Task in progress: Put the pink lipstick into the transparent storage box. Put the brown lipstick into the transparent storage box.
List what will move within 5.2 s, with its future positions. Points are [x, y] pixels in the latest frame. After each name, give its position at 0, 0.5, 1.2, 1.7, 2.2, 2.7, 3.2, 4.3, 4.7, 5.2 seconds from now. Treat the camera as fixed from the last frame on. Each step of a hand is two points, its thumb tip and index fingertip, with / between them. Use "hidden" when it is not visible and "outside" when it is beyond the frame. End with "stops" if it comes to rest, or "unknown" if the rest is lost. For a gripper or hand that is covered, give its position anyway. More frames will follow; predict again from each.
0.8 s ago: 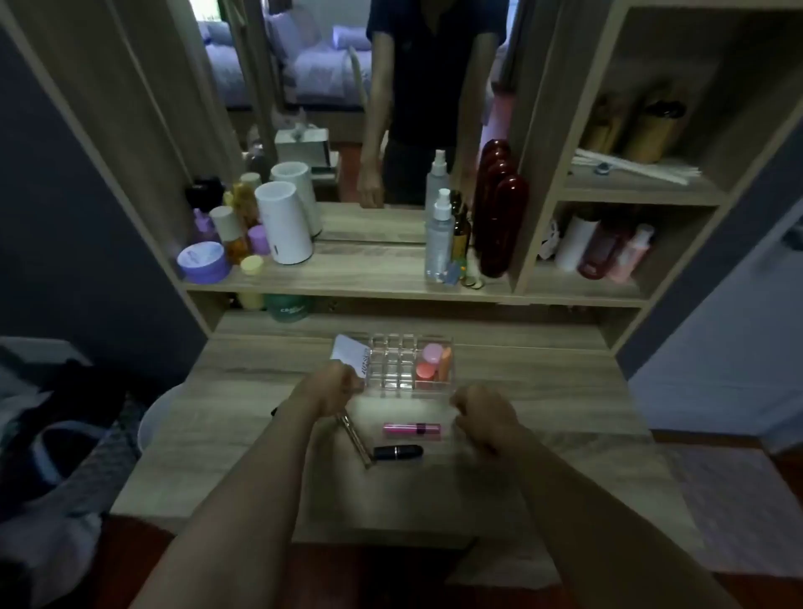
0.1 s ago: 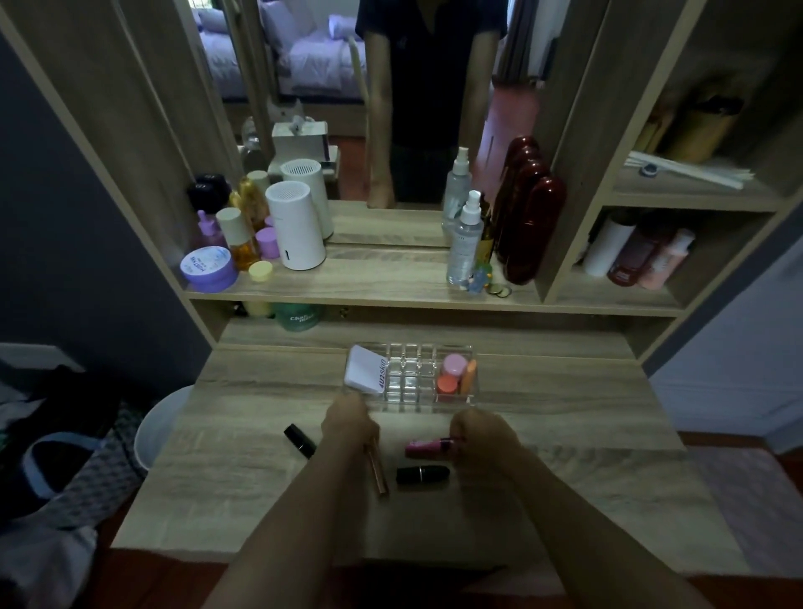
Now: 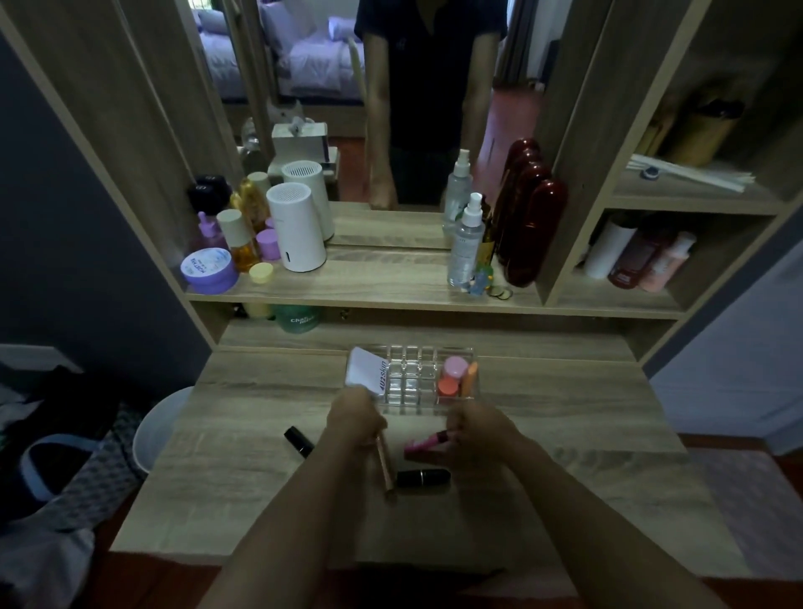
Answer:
pink lipstick: [428, 443] [419, 333] [417, 342] [415, 352] stops
slim rose-gold lipstick with silver cap: [383, 458] [387, 326] [391, 334] [397, 342] stops
slim brown lipstick: hidden [505, 445] [505, 445] [505, 445] [505, 445] [505, 446] [487, 405] [430, 341] [424, 348] [423, 348]
black lipstick with shiny square end: [300, 442] [300, 442] [300, 442] [300, 442] [300, 442] [300, 442] [306, 447] [322, 432] [338, 419] [347, 419]
left hand: [384, 424]/[369, 414] [393, 316]/[384, 306] [394, 326]/[390, 317] [397, 337]/[397, 327] [396, 334]/[391, 319] [316, 366]/[300, 356] [307, 424]/[284, 418] [331, 424]/[323, 418] [344, 420]/[340, 408] [350, 423]/[349, 409]
right hand: [450, 431]/[451, 428] [428, 316]/[424, 307] [422, 333]/[419, 324] [416, 341]/[412, 342] [480, 342]/[478, 341] [507, 454]/[515, 448] [497, 415]/[494, 409] [449, 329]/[440, 327] [439, 350]/[431, 343] [437, 348]/[427, 338]

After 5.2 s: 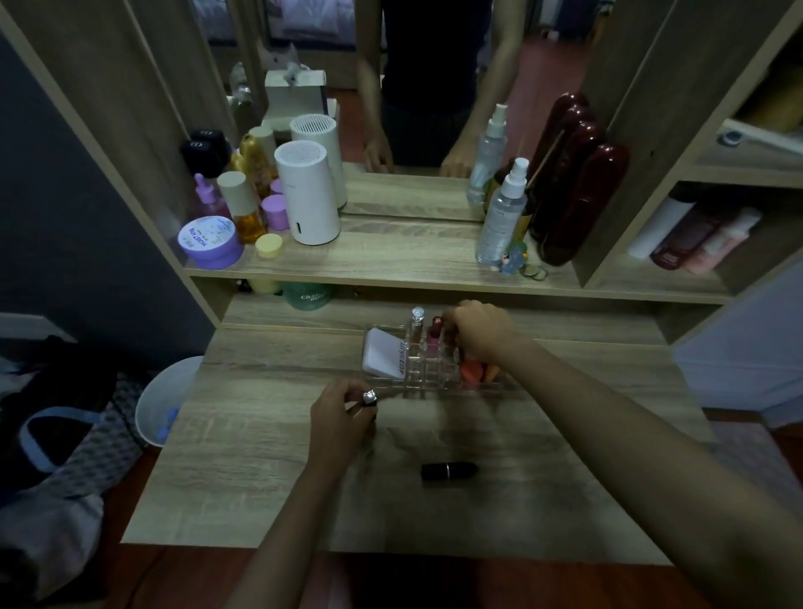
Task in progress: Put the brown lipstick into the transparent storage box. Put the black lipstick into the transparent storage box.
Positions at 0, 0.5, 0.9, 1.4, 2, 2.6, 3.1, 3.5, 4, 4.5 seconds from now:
black lipstick with shiny square end: [369, 409] [393, 375] [410, 340] [414, 343] [415, 348] stops
black bullet-shaped lipstick: [449, 471] [449, 471] [447, 475] [460, 375] [438, 337] [435, 350] stops
left hand: [370, 411]/[369, 397] [393, 376]/[389, 362] [408, 341]/[404, 327] [414, 346]/[410, 330] [416, 354]/[417, 339] [409, 356]/[413, 342] [411, 354]/[413, 339] [419, 342]/[408, 331] [417, 330]/[412, 311] [414, 332]/[411, 314]
right hand: [463, 331]/[451, 319] [463, 456]/[455, 438] [462, 467]/[455, 455] [463, 376]/[460, 369] [443, 338]/[442, 324] [444, 352]/[435, 340] [441, 356]/[432, 338] [464, 315]/[465, 307] [466, 316]/[460, 310] [461, 315]/[458, 307]

